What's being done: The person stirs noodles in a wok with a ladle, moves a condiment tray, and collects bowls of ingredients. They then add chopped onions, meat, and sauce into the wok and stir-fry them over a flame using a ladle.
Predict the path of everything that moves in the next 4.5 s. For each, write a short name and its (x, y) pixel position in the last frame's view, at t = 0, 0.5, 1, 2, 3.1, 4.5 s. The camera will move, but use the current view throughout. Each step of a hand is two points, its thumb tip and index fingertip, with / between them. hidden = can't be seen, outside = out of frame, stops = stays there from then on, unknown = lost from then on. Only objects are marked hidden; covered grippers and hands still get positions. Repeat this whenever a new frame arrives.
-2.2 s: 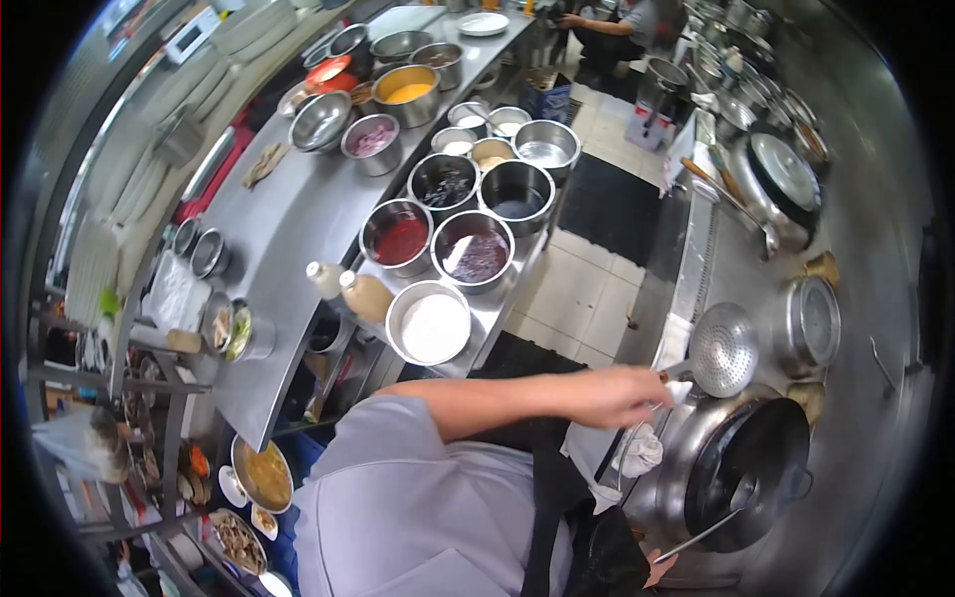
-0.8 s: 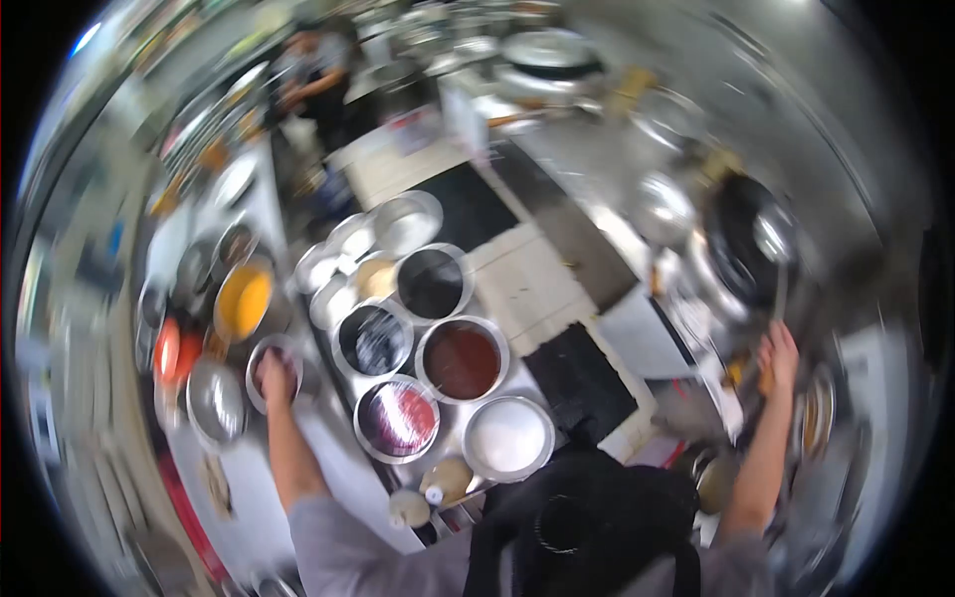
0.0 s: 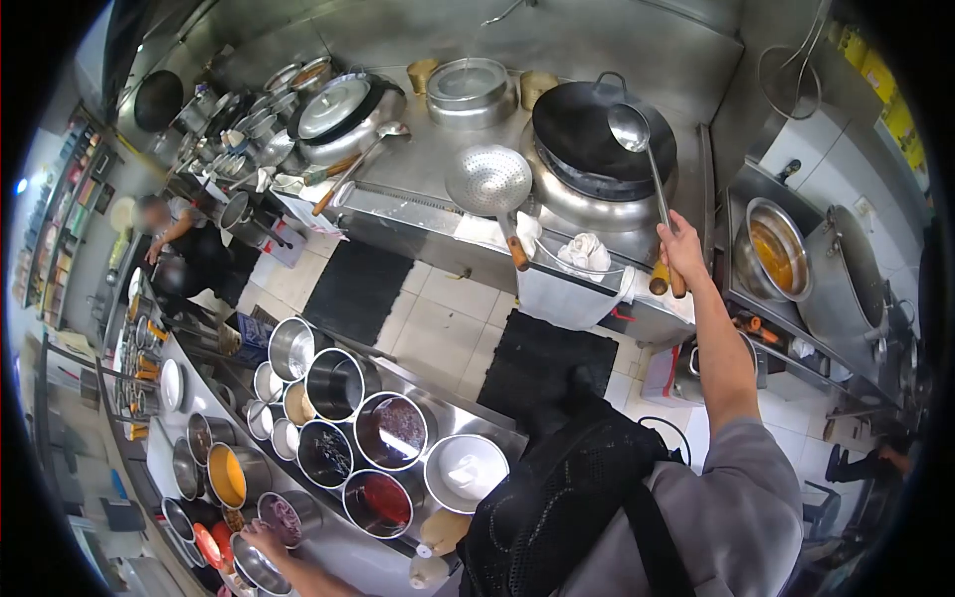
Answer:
long steel ladle with wooden handle: (655, 179) (668, 170) (685, 154) (640, 181) hidden (668, 171)
handful of sliced red onion: (254, 531) (436, 207) (600, 145) stops
small steel bowl: outside outside outside outside hidden (591, 116)
left hand: (253, 518)/(249, 518) (479, 161)/(470, 160) (591, 119)/(590, 125) (243, 492)/(242, 493) unknown
right hand: (660, 226)/(670, 212) (679, 216)/(683, 205) (700, 202)/(702, 191) (676, 229)/(672, 209) unknown

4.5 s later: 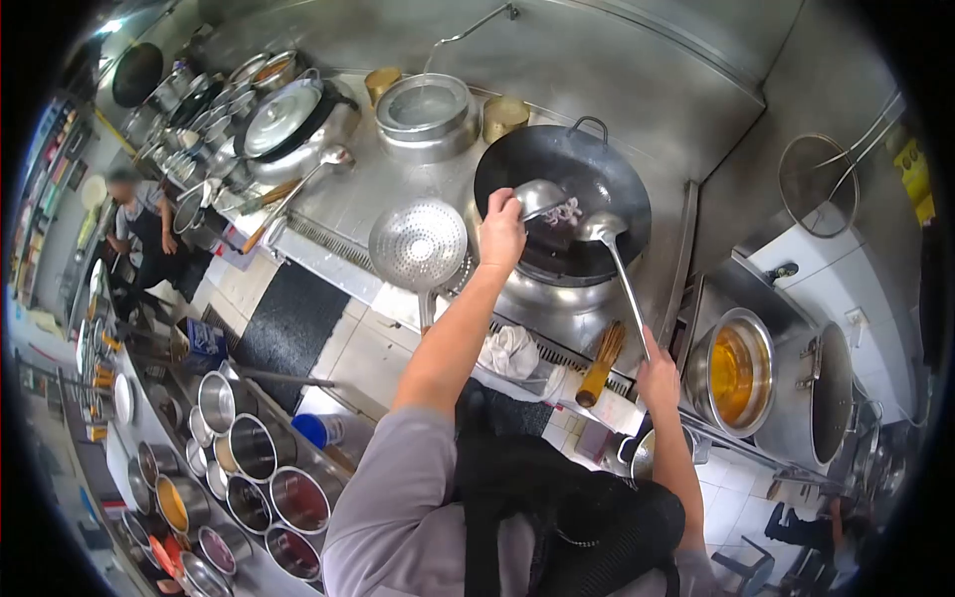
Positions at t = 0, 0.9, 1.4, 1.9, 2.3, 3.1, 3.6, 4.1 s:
long steel ladle with wooden handle: (625, 281) (636, 239) (639, 290) (637, 253) (642, 264) (305, 564) (306, 568) (313, 554)
small steel bowl: (537, 200) (483, 200) (336, 461) outside outside stops
left hand: (515, 219)/(516, 209) (473, 219)/(467, 216) (341, 478)/(338, 466) outside outside outside outside (438, 592)/(443, 595)
right hand: (648, 364)/(649, 326) (644, 302)/(651, 271) (696, 340)/(685, 314) (642, 294)/(647, 273) (652, 321)/(661, 296) (347, 573)/(331, 552) (343, 576)/(330, 554) (376, 548)/(360, 548)

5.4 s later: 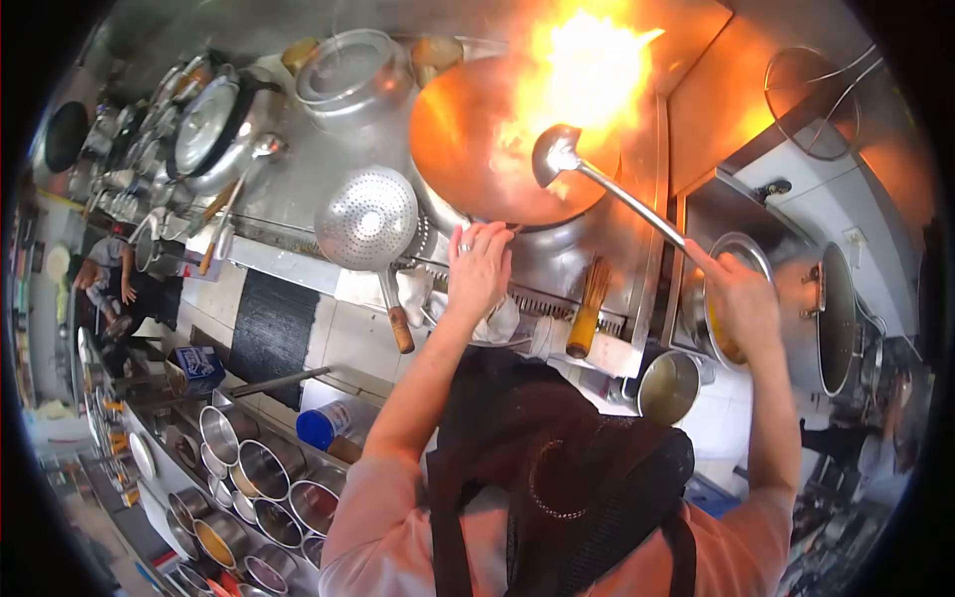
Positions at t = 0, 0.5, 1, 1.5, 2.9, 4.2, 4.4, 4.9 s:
long steel ladle with wooden handle: (619, 194) (590, 173) (628, 218) (707, 456) (674, 478) (608, 253) (581, 219) (549, 163)
left hand: (508, 258)/(508, 230) (503, 230)/(500, 224) (498, 251)/(501, 239) (553, 398)/(559, 394) (547, 403)/(551, 399) (476, 281)/(480, 269) (490, 261)/(495, 224) (499, 276)/(498, 226)
right hand: (715, 287)/(688, 243) (584, 228)/(603, 203) (620, 311)/(637, 279) (645, 494)/(661, 490) (663, 505)/(659, 508) (668, 336)/(649, 329) (604, 278)/(605, 269) (576, 226)/(584, 197)

